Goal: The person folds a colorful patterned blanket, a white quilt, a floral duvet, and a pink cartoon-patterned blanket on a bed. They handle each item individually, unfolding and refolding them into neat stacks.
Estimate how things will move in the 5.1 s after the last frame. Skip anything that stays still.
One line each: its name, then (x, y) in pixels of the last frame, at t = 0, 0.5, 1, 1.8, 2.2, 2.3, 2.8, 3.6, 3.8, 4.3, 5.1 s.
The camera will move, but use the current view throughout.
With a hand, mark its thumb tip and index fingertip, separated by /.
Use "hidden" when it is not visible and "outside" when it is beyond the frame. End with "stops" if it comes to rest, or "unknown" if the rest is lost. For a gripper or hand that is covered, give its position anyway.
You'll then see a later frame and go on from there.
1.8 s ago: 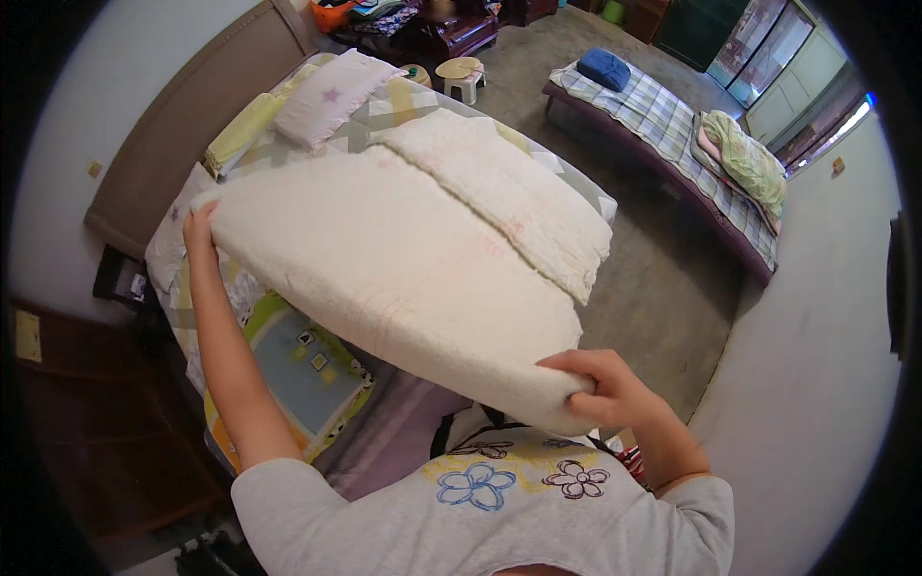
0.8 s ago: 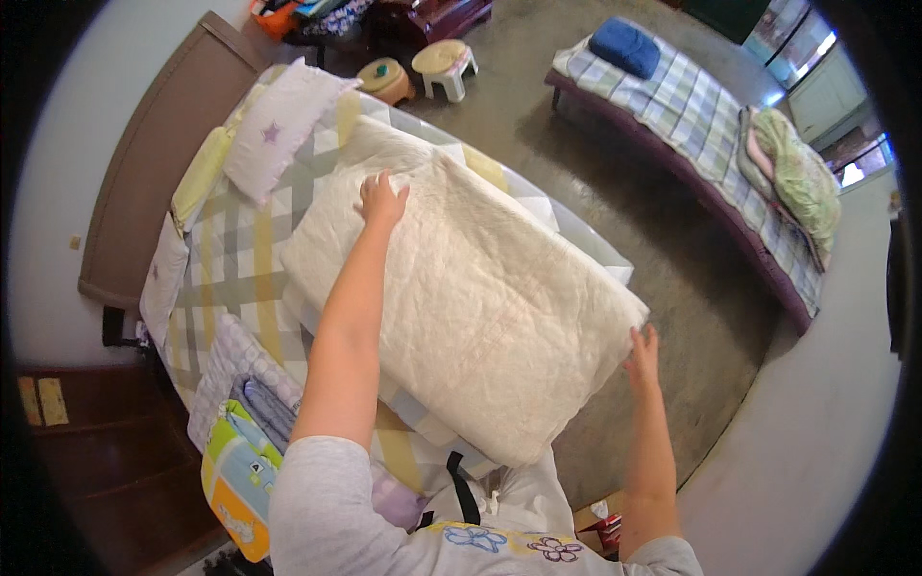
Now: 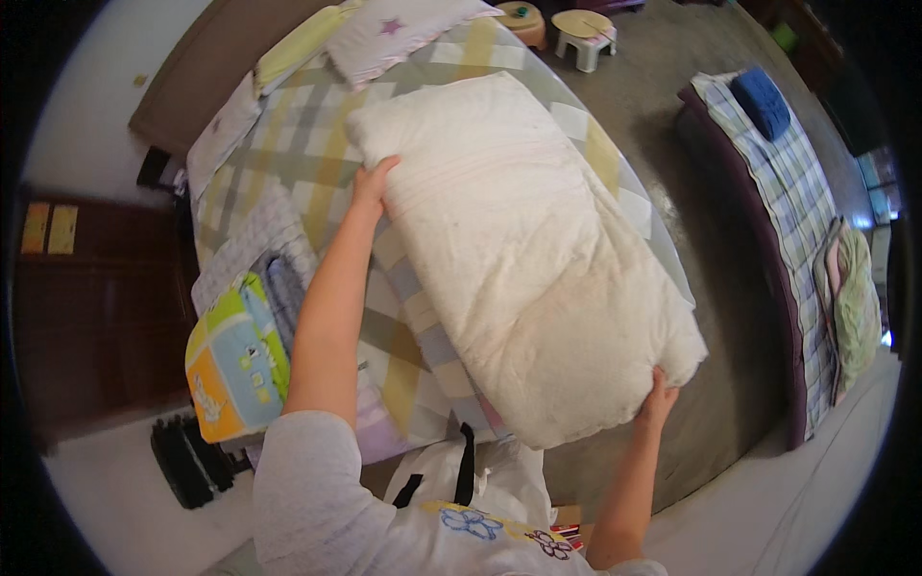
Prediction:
white quilt: (519, 259) (490, 278) (511, 285) (555, 235) stops
green floral duvet: (856, 305) (856, 305) (856, 305) (856, 305) (856, 305) (856, 305) (856, 305) (858, 313) (871, 312) (891, 315) hidden
left hand: (394, 160)/(382, 160) (377, 256)/(354, 248) (574, 343)/(570, 298) (637, 431)/(644, 409) (760, 433)/(760, 419) (781, 397)/(781, 387) (829, 318)/(827, 290) (849, 300)/(838, 293) (865, 292)/(857, 284) unknown
right hand: (658, 370)/(666, 363) (600, 410)/(610, 400) (624, 415)/(646, 409) (668, 471)/(681, 458) (786, 471)/(780, 470) (812, 447)/(812, 442) (844, 389)/(843, 396) (847, 365)/(841, 366) (855, 365)/(850, 361) (876, 337)/(873, 328) (850, 223)/(853, 197)

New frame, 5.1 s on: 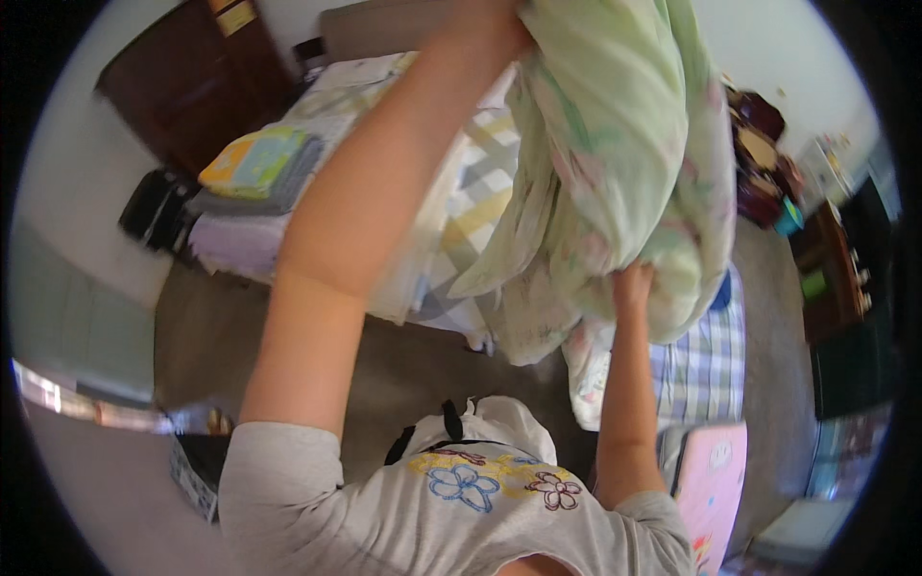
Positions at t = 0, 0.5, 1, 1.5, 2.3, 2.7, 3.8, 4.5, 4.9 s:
green floral duvet: (612, 180) (272, 147) (284, 210) (284, 181) (306, 198) (279, 177) (220, 141) (230, 157) (247, 166)
left hand: outside (104, 120)/(113, 111) (202, 170)/(206, 174) (249, 147)/(240, 133) (238, 171)/(245, 176) (262, 168)/(264, 151) (193, 78)/(196, 74) (170, 118)/(173, 118) (192, 142)/(196, 147)
right hand: (599, 253)/(615, 234) (327, 26)/(339, 23) (383, 90)/(383, 94) (309, 71)/(313, 77) (404, 219)/(416, 224) (261, 157)/(261, 147) (258, 147)/(261, 117) (386, 71)/(393, 68) (376, 184)/(390, 183)

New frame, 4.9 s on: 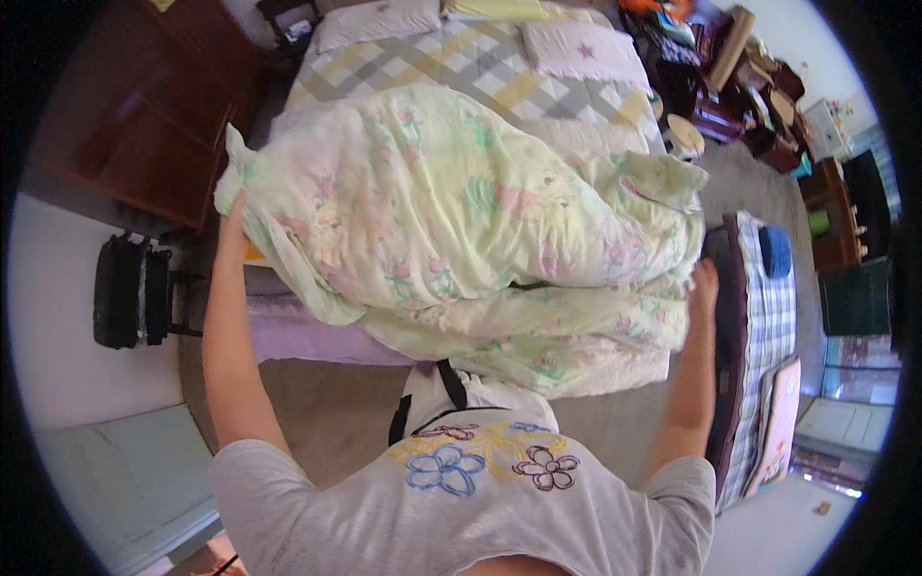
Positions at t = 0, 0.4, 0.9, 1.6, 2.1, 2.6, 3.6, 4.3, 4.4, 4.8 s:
green floral duvet: (468, 238) (493, 252) (477, 247) (500, 295) (561, 274) (527, 246) (571, 162) (446, 187) (459, 209) (470, 242)
left hand: (243, 188)/(246, 191) (313, 247)/(290, 237) (348, 298)/(322, 282) (342, 286)/(372, 276) (400, 197)/(420, 186) (283, 175)/(300, 166) (393, 45)/(407, 45) (178, 247)/(197, 222) (230, 271)/(246, 253) (301, 312)/(304, 310)
right hand: (699, 270)/(703, 264) (570, 363)/(567, 370) (567, 369)/(563, 369) (727, 463)/(733, 429) (679, 399)/(669, 375) (647, 347)/(632, 332) (771, 220)/(762, 208) (731, 218)/(721, 206) (708, 264)/(699, 250) (672, 342)/(668, 338)

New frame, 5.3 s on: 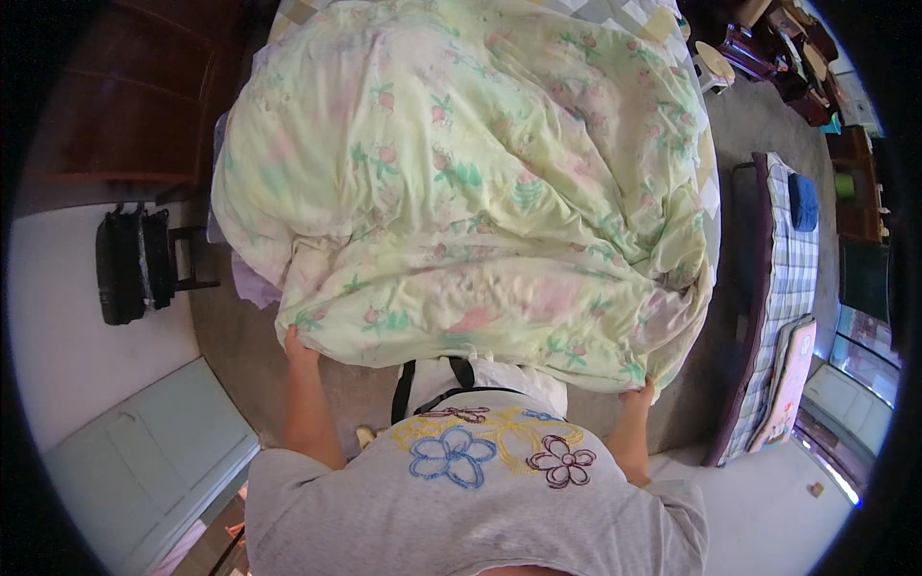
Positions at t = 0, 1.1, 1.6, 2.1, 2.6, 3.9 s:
green floral duvet: (468, 194) (495, 326) (471, 314) (484, 230) (531, 160) (667, 168)
left hand: (291, 317)/(301, 306) (269, 420)/(269, 403) (270, 403)/(277, 387) (195, 270)/(202, 262) (514, 231)/(514, 197) (766, 217)/(743, 186)
right hand: (654, 368)/(645, 361) (733, 413)/(729, 400) (708, 413)/(709, 407) (752, 323)/(748, 322) (679, 260)/(693, 242) (714, 244)/(724, 230)

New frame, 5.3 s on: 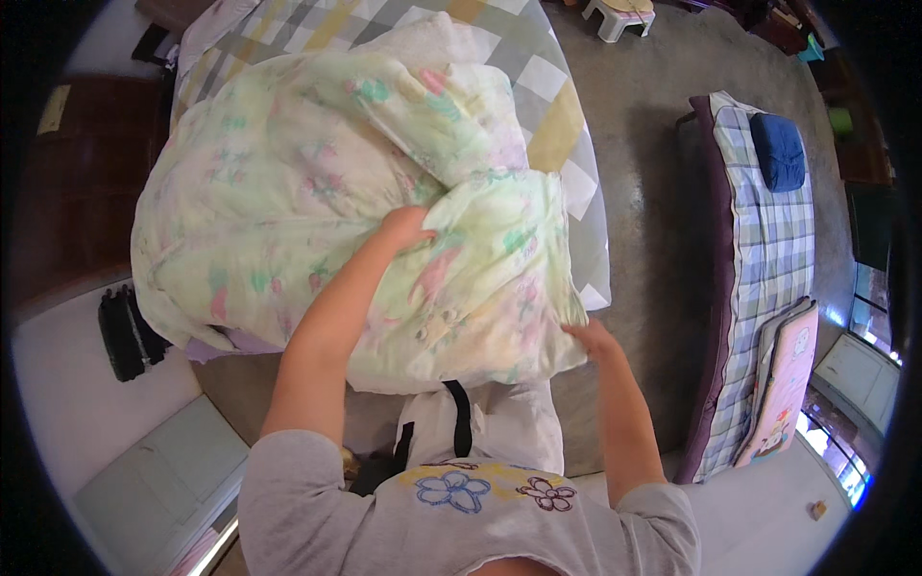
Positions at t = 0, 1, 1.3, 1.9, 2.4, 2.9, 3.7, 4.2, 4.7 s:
green floral duvet: (367, 223) (401, 194) (398, 185) (373, 236) (392, 246) (375, 252) (308, 225) (308, 225) (235, 222)
left hand: (435, 239)/(428, 217) (434, 88)/(454, 63) (479, 116)/(481, 84) (371, 121)/(395, 85) (420, 188)/(422, 171) (365, 193)/(318, 186) (360, 316)/(352, 301) (233, 340)/(239, 333) (182, 362)/(183, 335)
right hand: (570, 327)/(571, 328) (614, 70)/(615, 67) (625, 90)/(628, 92) (595, 242)/(573, 238) (632, 176)/(632, 172) (548, 220)/(531, 219) (615, 289)/(612, 293) (261, 304)/(263, 287) (151, 332)/(155, 326)

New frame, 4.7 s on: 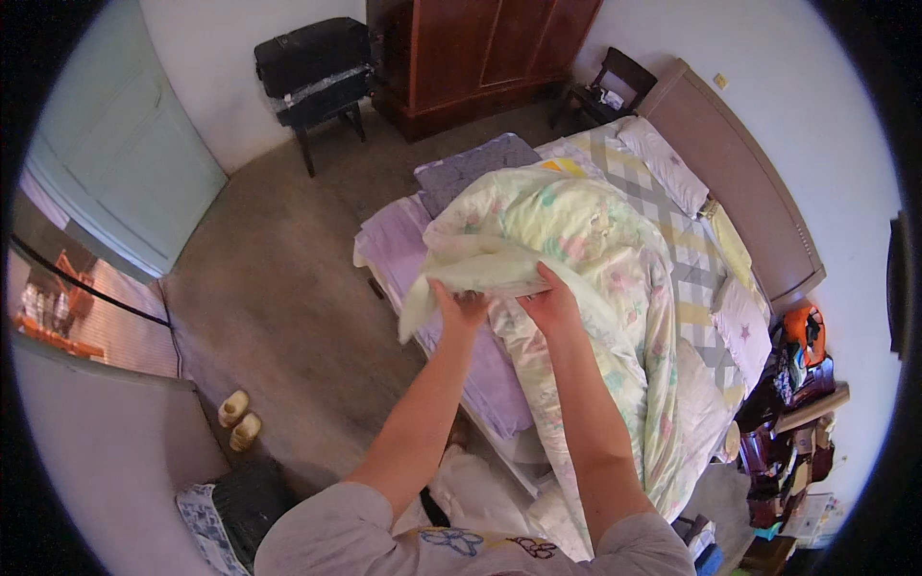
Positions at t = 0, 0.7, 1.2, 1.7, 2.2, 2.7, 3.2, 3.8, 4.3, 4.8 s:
green floral duvet: (576, 302) (562, 306) (583, 333) (568, 327) (552, 322) (564, 313) (568, 322) (575, 335) (562, 348) (562, 344)
left hand: (438, 276)/(472, 272) (438, 204)/(423, 178) (454, 187)/(463, 171) (420, 178)/(428, 181) (487, 144)/(486, 141) (572, 151)/(579, 149) (608, 188)/(602, 180) (631, 187)/(641, 186) (513, 157)/(518, 161) (538, 178)/(548, 176)
right hand: (544, 265)/(535, 259) (542, 310)/(529, 307) (536, 334)/(528, 333) (510, 331)/(521, 332) (582, 266)/(593, 262) (606, 299)/(614, 290) (542, 238)/(568, 229) (530, 239)/(549, 237) (514, 383)/(499, 376) (537, 366)/(529, 356)

